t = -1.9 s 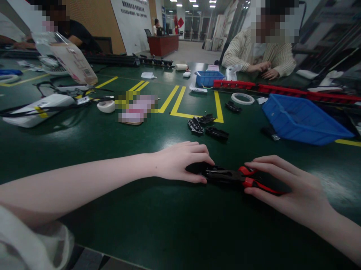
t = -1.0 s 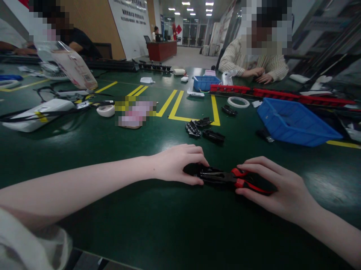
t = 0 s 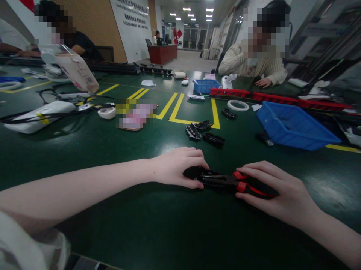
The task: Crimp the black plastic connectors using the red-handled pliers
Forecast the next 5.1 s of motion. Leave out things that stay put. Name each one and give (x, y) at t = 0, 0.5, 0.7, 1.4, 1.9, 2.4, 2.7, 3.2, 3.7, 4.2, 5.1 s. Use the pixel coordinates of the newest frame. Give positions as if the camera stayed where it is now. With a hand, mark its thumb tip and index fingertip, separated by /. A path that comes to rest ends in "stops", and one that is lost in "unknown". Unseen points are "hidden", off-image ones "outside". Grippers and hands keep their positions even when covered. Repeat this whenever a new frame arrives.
red-handled pliers: (239, 181) (238, 182) (237, 184) (235, 184) (240, 180) (245, 182) (247, 175) (243, 158) (244, 158) stops
black plastic connector: (200, 175) (200, 176) (201, 177) (201, 180) (201, 178) (204, 181) (205, 181) (206, 181) (206, 181) (206, 181) (204, 178)
left hand: (202, 189)/(208, 172) (202, 191)/(205, 173) (204, 195)/(200, 175) (203, 198)/(195, 178) (202, 204)/(198, 172) (218, 187)/(214, 186) (208, 171)/(212, 180) (210, 172)/(216, 174) (209, 172)/(212, 176) (209, 166)/(211, 173) (203, 189)/(207, 173)
right hand: (241, 191)/(237, 172) (240, 193)/(237, 174) (239, 193)/(237, 175) (244, 186)/(236, 177) (251, 178)/(240, 173) (255, 184)/(242, 173) (257, 180)/(247, 167) (247, 167)/(243, 147) (216, 172)/(206, 166) (216, 170)/(214, 170) (217, 174)/(213, 175)

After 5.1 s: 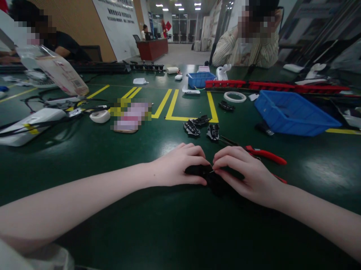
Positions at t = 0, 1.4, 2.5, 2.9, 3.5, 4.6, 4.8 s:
red-handled pliers: (249, 153) (249, 153) (249, 153) (245, 152) (256, 144) (242, 177) (239, 176)
black plastic connector: (206, 175) (200, 180) (200, 179) (203, 169) (206, 169) (203, 172) (203, 172)
left hand: (207, 186)/(209, 169) (208, 201)/(202, 174) (209, 196)/(204, 173) (208, 183)/(200, 165) (206, 181)/(202, 163) (208, 187)/(200, 169) (209, 187)/(200, 169)
right hand: (220, 170)/(216, 171) (213, 183)/(212, 187) (211, 185)/(210, 189) (240, 164)/(237, 145) (252, 153)/(248, 140) (240, 184)/(230, 164) (237, 186)/(232, 162)

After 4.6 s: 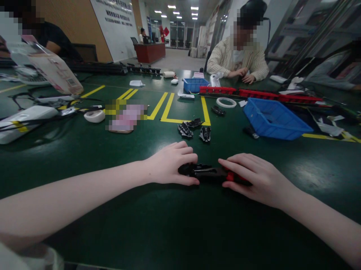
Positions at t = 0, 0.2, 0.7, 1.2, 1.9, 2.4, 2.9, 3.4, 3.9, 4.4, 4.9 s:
left hand: (198, 184)/(192, 169) (199, 185)/(192, 169) (198, 185)/(192, 169) (198, 185)/(192, 168) (197, 185)/(198, 166) (196, 184)/(200, 167) (197, 184)/(195, 168) (199, 187)/(188, 170) (199, 187)/(188, 171) (198, 186)/(188, 170) (199, 197)/(180, 174)
right hand: (227, 181)/(218, 163) (225, 183)/(220, 161) (223, 178)/(226, 168) (229, 172)/(226, 168) (223, 179)/(226, 169) (219, 180)/(222, 168) (222, 178)/(226, 170) (221, 178)/(224, 170) (225, 176)/(226, 165) (224, 180)/(225, 168) (225, 174)/(225, 162)

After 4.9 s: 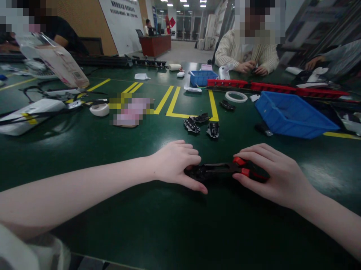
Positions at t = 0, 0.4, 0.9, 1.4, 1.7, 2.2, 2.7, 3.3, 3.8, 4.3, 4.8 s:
red-handled pliers: (240, 167) (237, 173) (236, 173) (236, 175) (235, 175) (238, 173) (236, 173) (242, 170) (239, 176) (240, 174) (245, 174)
left hand: (206, 196)/(186, 171) (205, 193)/(188, 172) (204, 191)/(190, 171) (205, 189)/(192, 171) (204, 188)/(193, 171) (206, 188)/(193, 170) (205, 188)/(195, 170) (211, 196)/(189, 170) (205, 195)/(193, 171) (207, 192)/(194, 171) (205, 195)/(190, 172)
right hand: (235, 173)/(235, 160) (231, 182)/(231, 164) (230, 181)/(233, 169) (229, 182)/(234, 170) (231, 180)/(233, 171) (234, 177)/(234, 164) (232, 179)/(231, 167) (236, 178)/(236, 166) (234, 182)/(235, 171) (235, 176)/(237, 169) (238, 178)/(241, 167)

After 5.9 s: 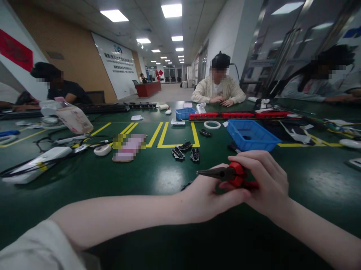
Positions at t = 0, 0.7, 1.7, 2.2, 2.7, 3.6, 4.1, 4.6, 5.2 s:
red-handled pliers: (235, 174) (219, 161) (215, 170) (216, 170) (215, 171) (219, 183) (216, 187) stops
black plastic connector: (187, 187) hidden hidden (196, 186) (186, 190) (183, 190) stops
left hand: (253, 199)/(251, 187) (233, 172)/(230, 173) (232, 185)/(232, 177) (196, 188)/(197, 167) (189, 202)/(188, 183) stops
right hand: (228, 176)/(230, 162) (226, 172)/(224, 150) (222, 185)/(218, 158) (224, 183)/(220, 160) (223, 177)/(216, 162) (227, 190)/(217, 177) (224, 194)/(214, 182) (224, 195)/(215, 185) (222, 194)/(216, 185)

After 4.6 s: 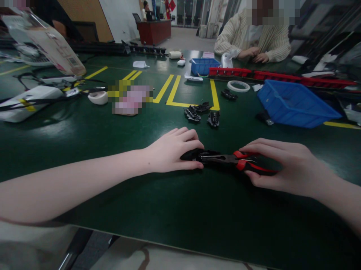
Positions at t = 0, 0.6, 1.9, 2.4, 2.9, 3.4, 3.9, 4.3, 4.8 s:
left hand: (202, 167)/(203, 151) (202, 170)/(202, 152) (201, 171)/(202, 154) (203, 185)/(194, 158) (203, 174)/(196, 157) (198, 169)/(214, 143) (200, 164)/(209, 146) stops
right hand: (248, 168)/(240, 156) (246, 167)/(241, 156) (241, 164)/(237, 150) (243, 169)/(240, 157) (244, 168)/(242, 157) (242, 166)/(240, 156) (242, 164)/(239, 154) (238, 164)/(236, 152) (242, 164)/(237, 147)

